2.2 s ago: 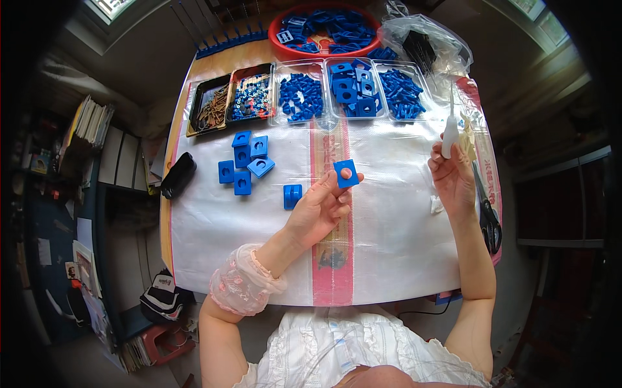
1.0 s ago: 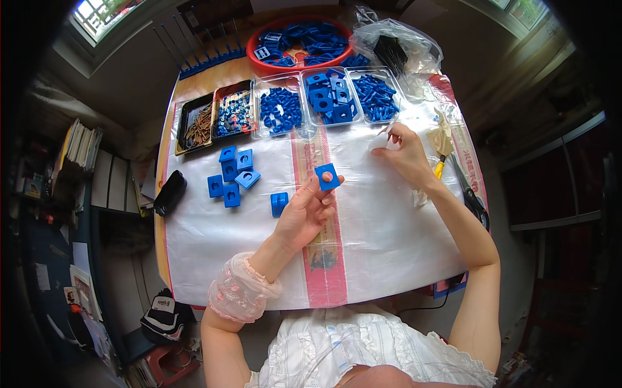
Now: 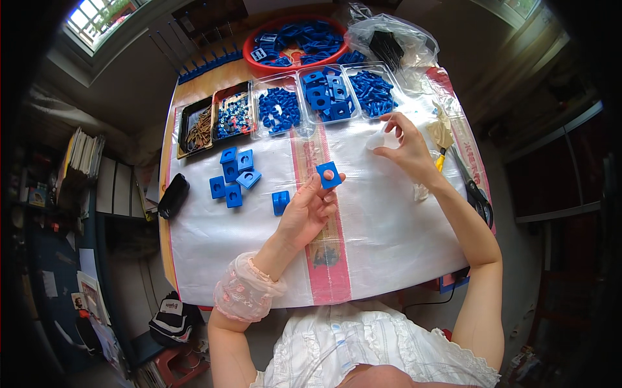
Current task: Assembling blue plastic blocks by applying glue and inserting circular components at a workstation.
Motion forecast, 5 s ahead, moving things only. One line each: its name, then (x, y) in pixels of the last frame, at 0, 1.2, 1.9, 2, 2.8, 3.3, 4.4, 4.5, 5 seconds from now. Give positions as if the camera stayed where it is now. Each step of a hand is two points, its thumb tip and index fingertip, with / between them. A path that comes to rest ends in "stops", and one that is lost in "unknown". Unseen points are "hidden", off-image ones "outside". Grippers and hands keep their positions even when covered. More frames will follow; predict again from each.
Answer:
blue square plate with round hole: (328, 176) (329, 175) (331, 174) (331, 174) (350, 174) (340, 192) (361, 163) (357, 167) (350, 175)
blue ridged base block: (281, 203) (281, 203) (281, 203) (281, 203) (281, 203) (281, 203) (281, 203) (281, 203) (284, 184)
left hand: (315, 174)/(329, 176) (314, 175)/(332, 175) (315, 175)/(333, 176) (316, 175)/(333, 175) (313, 179)/(351, 186) (323, 190)/(344, 187) (313, 197)/(294, 211) (282, 192)/(260, 204) (290, 186)/(275, 190)
right hand: (378, 147)/(386, 125) (333, 193)/(320, 161) (336, 191)/(323, 161) (337, 191)/(323, 160) (358, 188)/(347, 162) (354, 202)/(349, 182) (368, 178)/(362, 151) (367, 181)/(360, 154) (357, 189)/(350, 163)

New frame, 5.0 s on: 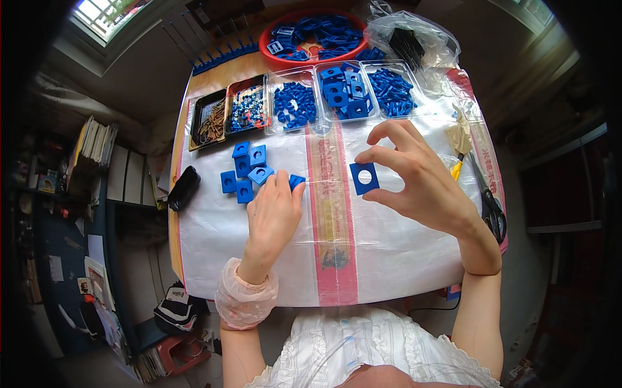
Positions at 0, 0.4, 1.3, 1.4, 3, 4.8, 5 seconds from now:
blue square plate with round hole: (364, 178) (352, 181) (344, 187) (344, 187) hidden (343, 189) (343, 189)
blue ridged base block: (295, 182) (331, 182) (335, 189) stops
left hand: (302, 184)/(287, 187) (320, 173)/(345, 174) (333, 182)/(354, 172) (333, 183)/(353, 171) (332, 184)/(352, 178) stops
right hand: (371, 193)/(365, 166) (361, 196)/(352, 168) (356, 198)/(345, 174) (357, 198)/(345, 175) unknown

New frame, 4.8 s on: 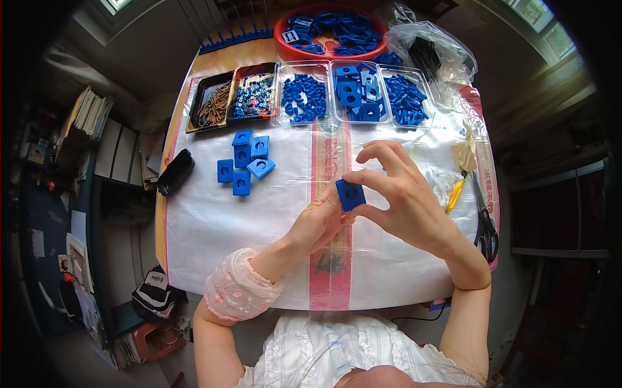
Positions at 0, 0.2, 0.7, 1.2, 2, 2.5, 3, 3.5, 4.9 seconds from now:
blue square plate with round hole: (352, 194) (352, 194) (352, 194) (351, 193) (349, 191) (346, 189) (343, 187) (342, 187) (346, 189)
left hand: (336, 186)/(358, 184) (337, 185)/(358, 184) (335, 186)/(359, 184) (335, 183)/(358, 186) (334, 183)/(357, 173) (333, 183)/(353, 173) (332, 183)/(350, 173) (330, 180)/(348, 176) (335, 183)/(352, 183)

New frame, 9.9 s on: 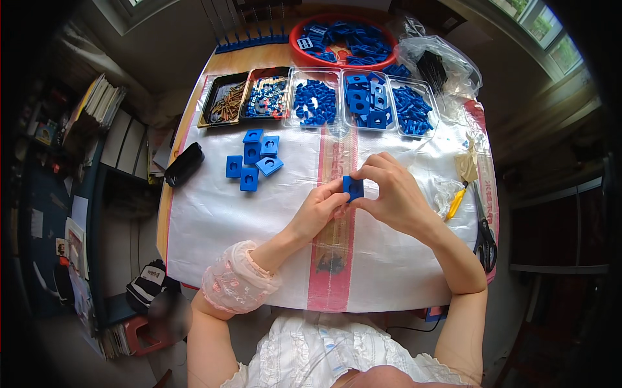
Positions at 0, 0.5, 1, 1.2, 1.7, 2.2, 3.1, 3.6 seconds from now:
right hand: (361, 199)/(359, 180) (357, 200)/(357, 178) (346, 186)/(349, 169) (348, 181)/(350, 169) (368, 156)/(364, 149) (356, 163)/(358, 151) (349, 173)/(349, 173) (349, 175)/(349, 174)

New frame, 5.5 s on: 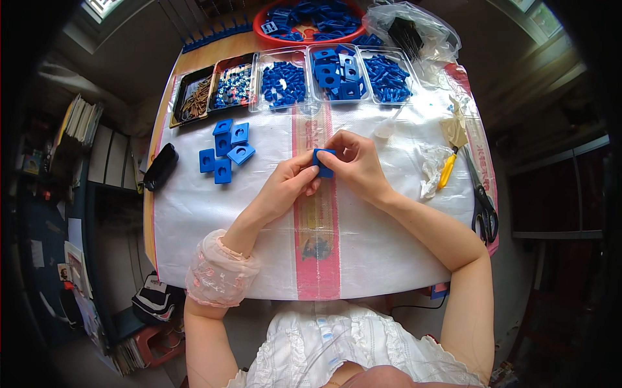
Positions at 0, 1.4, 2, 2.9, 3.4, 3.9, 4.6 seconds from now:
blue square plate with round hole: (325, 162) (314, 150) (315, 151) stops
blue ridged base block: (324, 164) (313, 152) (314, 153) stops
left hand: (317, 167)/(332, 160) (310, 157)/(321, 145) stops
right hand: (321, 153)/(325, 155) (319, 161)/(314, 138) (322, 151)/(315, 137) (322, 146)/(319, 143) stops

